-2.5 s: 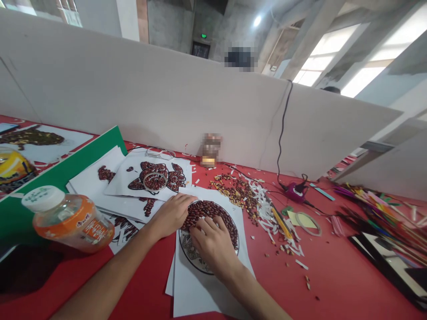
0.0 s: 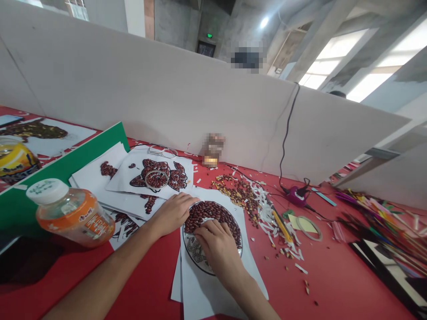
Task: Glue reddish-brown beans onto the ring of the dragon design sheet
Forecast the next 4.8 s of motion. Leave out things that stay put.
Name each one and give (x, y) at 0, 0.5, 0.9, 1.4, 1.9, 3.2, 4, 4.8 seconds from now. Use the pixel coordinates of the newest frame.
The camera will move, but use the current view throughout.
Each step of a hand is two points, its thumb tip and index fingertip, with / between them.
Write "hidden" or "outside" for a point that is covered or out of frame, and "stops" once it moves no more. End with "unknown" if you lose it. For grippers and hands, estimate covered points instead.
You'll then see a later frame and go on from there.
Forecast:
reddish-brown bean: hidden hidden hidden hidden hidden (223, 184) (211, 221) (199, 235)
right hand: (199, 232)/(196, 236) (200, 231)/(196, 233) (197, 227)/(194, 230) (204, 232)/(194, 227) (203, 240)/(192, 233) (225, 185)/(223, 186) (216, 224)/(210, 222) (202, 235)/(197, 235)

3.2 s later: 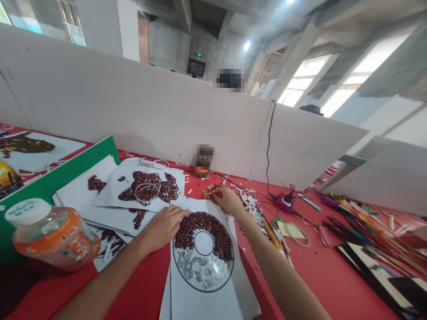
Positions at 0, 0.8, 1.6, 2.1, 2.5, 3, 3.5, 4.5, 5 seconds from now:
reddish-brown bean: (213, 194) (201, 233) (189, 248) (191, 246) (188, 248) (186, 248) (188, 246) hidden hidden
right hand: (215, 194)/(214, 195) (205, 235)/(200, 234) (192, 247)/(187, 248) (194, 243)/(192, 247) (191, 244)/(190, 250) (197, 254)/(185, 250) (199, 255)/(187, 247) (204, 249)/(189, 244) (217, 195)/(214, 196)

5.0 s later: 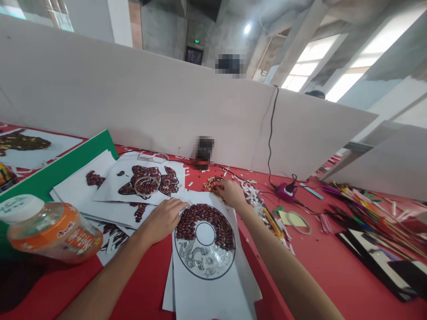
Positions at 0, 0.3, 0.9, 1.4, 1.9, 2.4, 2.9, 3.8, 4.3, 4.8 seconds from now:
reddish-brown bean: (216, 186) (208, 192) (178, 241) (178, 241) (178, 237) hidden hidden hidden hidden hidden
reddish-brown bean: hidden hidden hidden hidden hidden hidden (216, 178) (185, 231) (183, 240) (184, 240)
right hand: (218, 187)/(215, 188) (210, 195)/(207, 196) (180, 240)/(178, 243) (183, 249)/(178, 243) (182, 248)/(177, 240) (219, 196)/(212, 193) (214, 180)/(215, 180) (190, 233)/(181, 233) (186, 240)/(183, 244) (187, 240)/(185, 242)

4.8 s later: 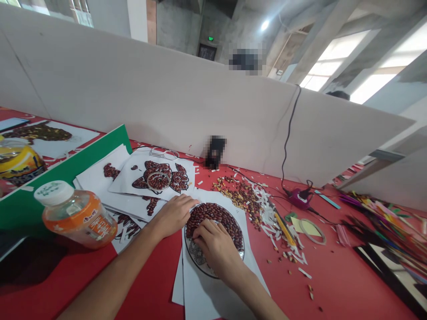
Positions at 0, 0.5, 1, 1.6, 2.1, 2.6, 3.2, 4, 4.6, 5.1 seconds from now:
right hand: (196, 237)/(195, 239) (197, 235)/(196, 239) (198, 234)/(197, 238) (198, 246)/(192, 237) (201, 243)/(191, 236) (196, 238)/(194, 217) (205, 202)/(205, 200) (213, 228)/(207, 208) (219, 229)/(212, 212) (217, 227)/(211, 211)

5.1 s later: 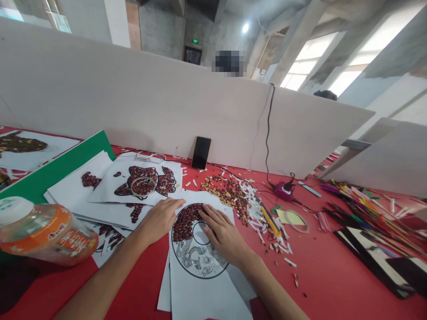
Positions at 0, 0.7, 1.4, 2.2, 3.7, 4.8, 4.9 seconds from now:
left hand: (172, 210)/(186, 203) (199, 223)/(204, 205) (197, 214)/(205, 200) stops

